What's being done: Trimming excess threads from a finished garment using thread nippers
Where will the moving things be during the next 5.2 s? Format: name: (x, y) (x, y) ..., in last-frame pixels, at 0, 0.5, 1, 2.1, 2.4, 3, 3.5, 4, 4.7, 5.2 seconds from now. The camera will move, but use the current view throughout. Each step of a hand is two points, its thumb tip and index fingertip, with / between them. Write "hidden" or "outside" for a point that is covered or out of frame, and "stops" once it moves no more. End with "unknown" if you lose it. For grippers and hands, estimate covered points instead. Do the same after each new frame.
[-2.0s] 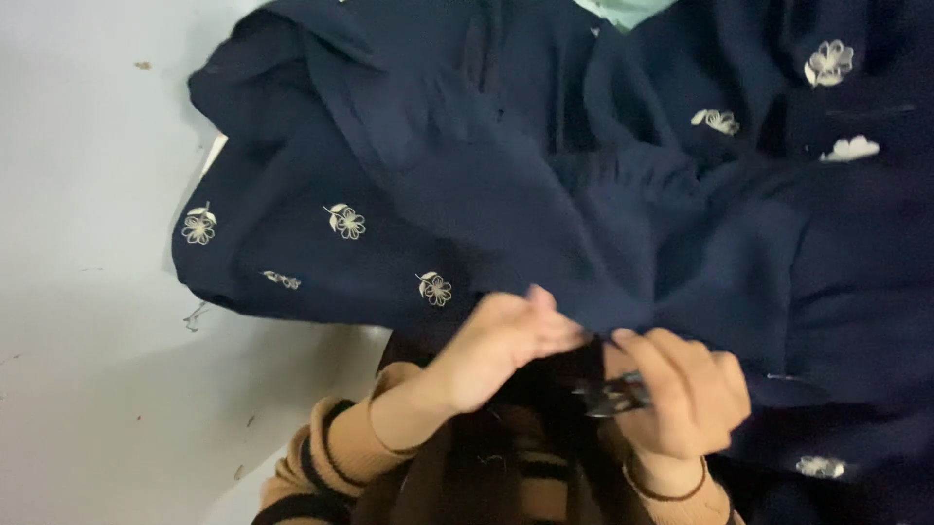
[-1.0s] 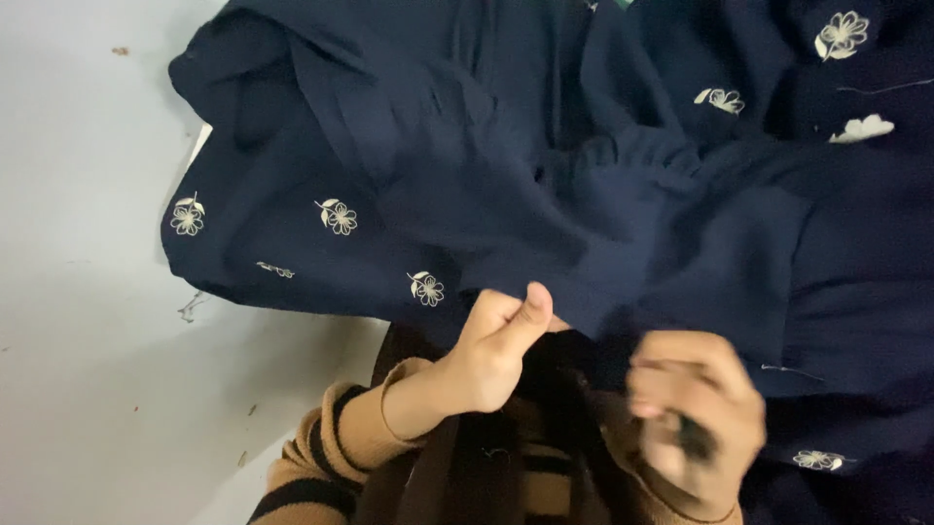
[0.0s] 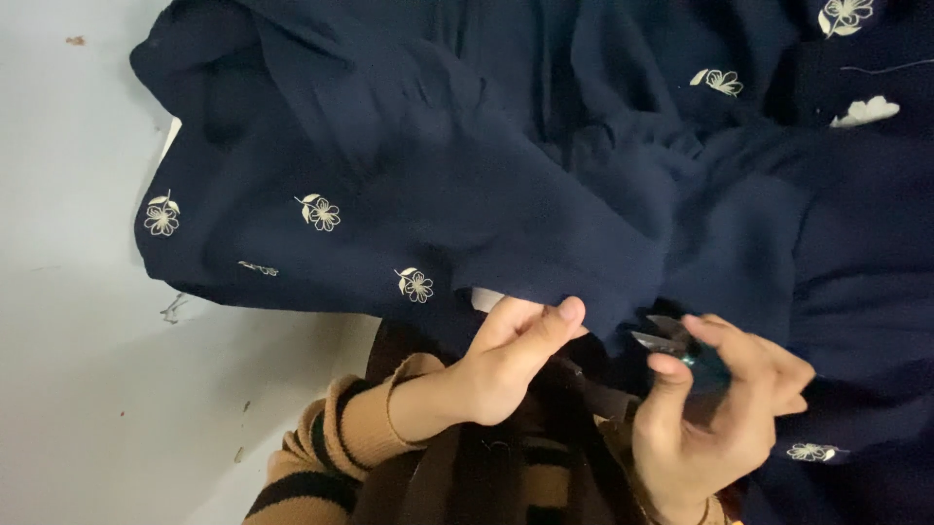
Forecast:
navy dress with white embroidered flowers: (569, 175) (556, 174) (562, 174) (571, 180) (569, 178) (571, 183) (556, 181) (557, 179) (541, 189) (554, 184)
black thread nippers: (676, 344) (661, 351) (728, 356) (681, 342) (678, 342) (679, 388) (723, 371) (707, 375) (693, 392) (649, 362)
left hand: (577, 305)/(530, 346) (573, 308)/(529, 350) (568, 304)/(514, 350) (588, 333)/(589, 347) (585, 330)/(587, 340) (607, 346)/(535, 373) (603, 332)/(520, 357) (583, 326)/(512, 368) (569, 339)/(496, 367) (572, 343)/(502, 372)
right hand: (667, 348)/(695, 326) (646, 339)/(658, 331) (720, 364)/(713, 329) (680, 333)/(688, 323) (680, 324)/(673, 326) (658, 326)/(644, 339) (708, 380)/(709, 334) (707, 361)/(714, 349) (685, 398)/(707, 357) (638, 359)/(652, 348)

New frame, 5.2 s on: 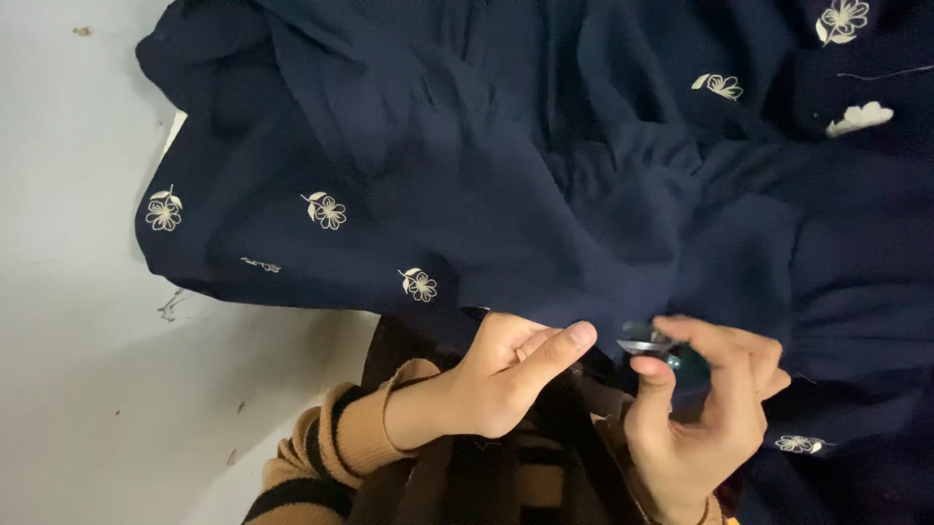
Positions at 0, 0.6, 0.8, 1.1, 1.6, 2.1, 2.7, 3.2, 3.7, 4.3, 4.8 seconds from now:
navy dress with white embroidered flowers: (569, 175) (584, 175) (581, 176) (594, 174) (589, 172) (594, 176) (598, 172) (600, 174) (592, 175) (583, 180) (586, 183)
black thread nippers: (660, 350) (702, 401) (714, 377) (742, 394) (691, 445) (730, 367) (686, 367) (696, 324) (724, 331) (699, 342) (748, 371)
left hand: (586, 330)/(516, 360) (599, 336)/(531, 367) (558, 283)/(516, 320) (652, 384)/(666, 363) (627, 328)/(637, 330) (621, 324)/(650, 317) (624, 308)/(642, 306) (623, 315)/(628, 310) (618, 312)/(629, 313) (623, 358)/(615, 307) (574, 330)/(579, 327)
right hand: (650, 346)/(662, 337) (616, 374)/(678, 339) (669, 341)/(658, 333) (675, 339)/(686, 390) (658, 374)/(671, 377) (682, 314)/(671, 328) (658, 314)/(660, 324) (696, 327)/(697, 301) (723, 337)/(724, 300) (632, 310)/(677, 278) (709, 300)/(692, 289)

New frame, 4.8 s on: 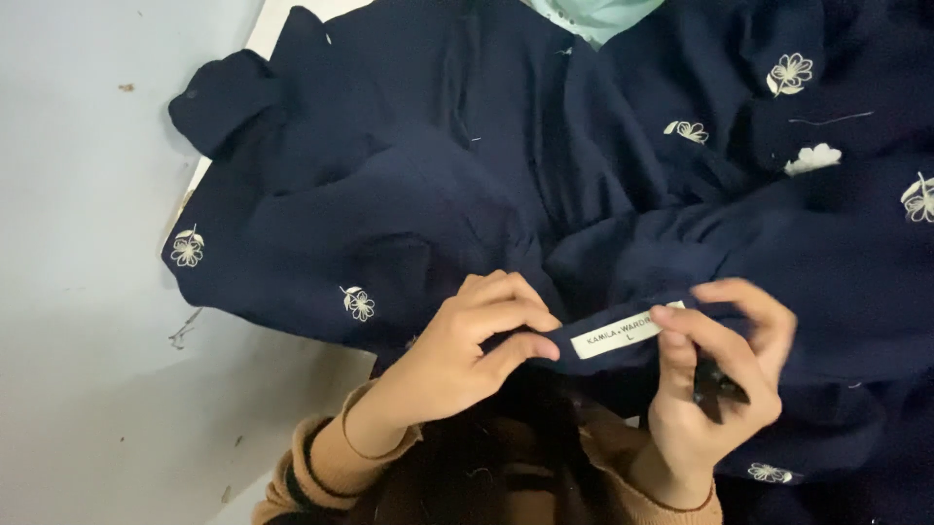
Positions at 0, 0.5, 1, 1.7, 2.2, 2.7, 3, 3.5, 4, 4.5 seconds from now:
navy dress with white embroidered flowers: (562, 219) (558, 249) (552, 350) (566, 422) (549, 344) (524, 309) (525, 267) (562, 241) (546, 276) (542, 278)
black thread nippers: (712, 386) (631, 396) outside outside outside (785, 522) (655, 462) (670, 458) (691, 454) (635, 409)
left hand: (555, 350)/(559, 348) (536, 374)/(553, 375) (545, 490)/(557, 464) outside (490, 486)/(508, 471) (518, 446)/(539, 429) (471, 379)/(502, 407) (585, 469)/(552, 404) (559, 442)/(568, 417) (546, 456)/(568, 422)
right hand: (674, 321)/(661, 313) (588, 348)/(565, 343) (571, 499)/(580, 469) (617, 511)/(600, 502) outside/(850, 511) (724, 422)/(707, 391) (611, 399)/(629, 401) (644, 413)/(668, 390) (686, 493)/(674, 415) (665, 399)/(663, 395)

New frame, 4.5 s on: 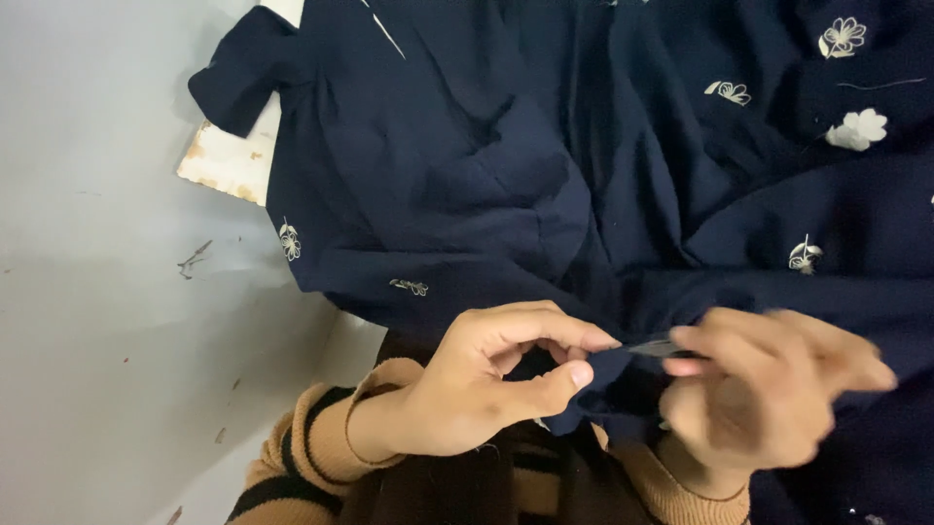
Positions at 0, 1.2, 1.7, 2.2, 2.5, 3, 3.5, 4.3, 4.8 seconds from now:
navy dress with white embroidered flowers: (598, 197) (591, 191) (593, 185) (643, 103) (603, 132) (642, 133) (662, 132) (615, 124) (605, 136)
black thread nippers: (668, 349) (656, 357) (714, 384) (698, 352) (687, 331) (775, 350) (768, 377) (771, 376) (665, 368)
left hand: (587, 375)/(612, 345) (592, 356)/(612, 341) (590, 338)/(604, 330) (397, 75)/(388, 64) (558, 269)/(582, 285) (601, 213)/(622, 206) (647, 267)/(662, 262) (591, 240)/(574, 271) (607, 260)/(614, 272)
right hand: (704, 337)/(697, 337) (669, 361)/(663, 346) (746, 404)/(781, 373) unknown

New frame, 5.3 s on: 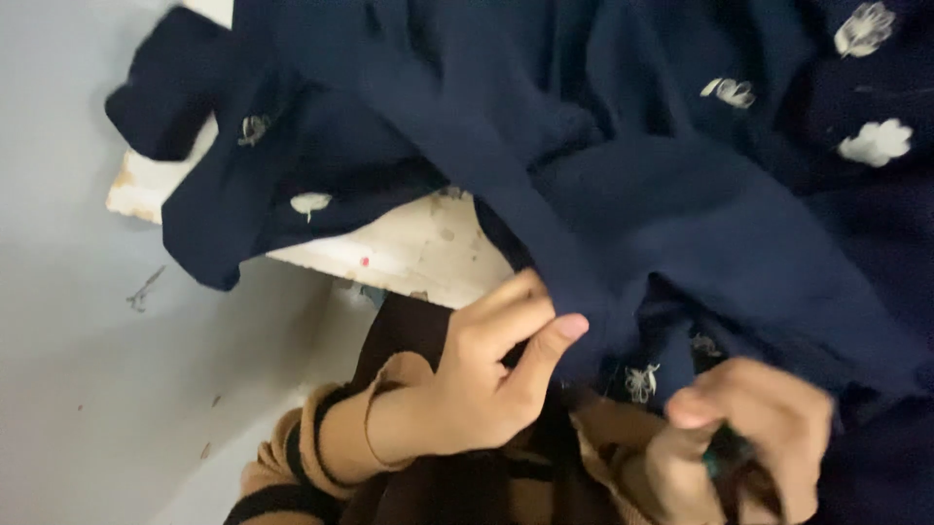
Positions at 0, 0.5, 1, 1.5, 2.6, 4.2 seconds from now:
navy dress with white embroidered flowers: (598, 175) (626, 176) (611, 178) (608, 182) (597, 185) (589, 183)
black thread nippers: (725, 459) (661, 449) (727, 414) (753, 456) (737, 469) (749, 511)
left hand: (570, 318)/(548, 347) (593, 328)/(561, 357) (581, 333)/(588, 361) (607, 350)/(596, 370) (591, 345)/(587, 365) (600, 372)/(600, 368)
right hand: (687, 394)/(674, 393) (650, 409)/(606, 400) (722, 373)/(702, 369) (745, 485)/(733, 417) (680, 437)/(679, 413) outside/(757, 482)

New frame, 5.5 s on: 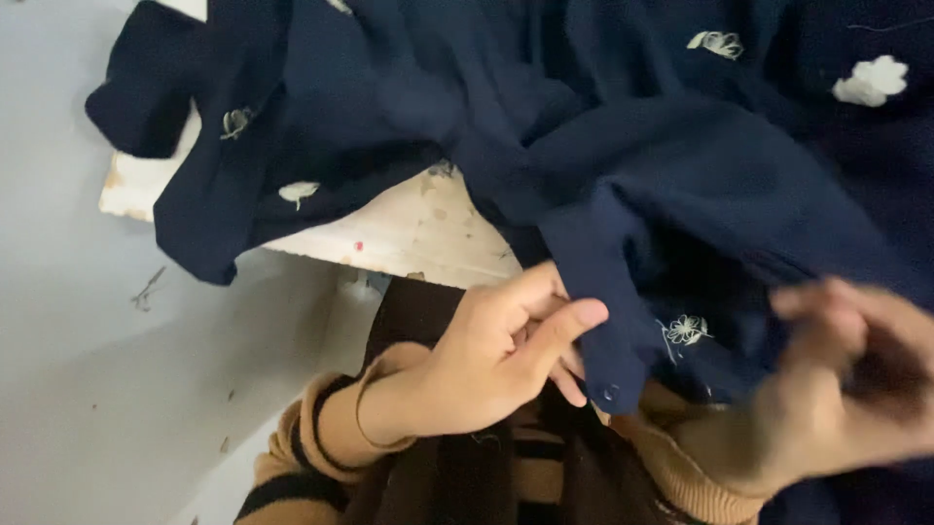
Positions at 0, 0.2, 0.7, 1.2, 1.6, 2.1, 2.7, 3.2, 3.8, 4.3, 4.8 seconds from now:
navy dress with white embroidered flowers: (584, 146) (581, 141) (598, 149) (622, 150) (649, 86) (667, 104) (659, 124) (633, 88) (645, 41) (635, 7) outside
black thread nippers: (879, 372) (772, 426) (676, 401) (758, 271) outside (833, 319) (882, 280) (747, 18) (784, 84) (784, 80) (692, 45)
left hand: (600, 315)/(599, 323) (598, 304)/(599, 301) (612, 320)/(619, 300) (708, 329)/(700, 244) (687, 171)/(731, 162) (705, 232)/(662, 268) (702, 224)/(672, 252) (594, 10)/(597, 38) outside/(623, 30) (634, 25)/(630, 43) outside/(603, 55)
right hand: (827, 286)/(826, 297) (712, 438)/(778, 383) (712, 424)/(693, 383) (693, 279)/(699, 283) (859, 97)/(795, 168) (750, 250)/(788, 217) (800, 195)/(753, 246) outside outside/(726, 3) (716, 24)/(726, 46) (726, 16)/(704, 19)

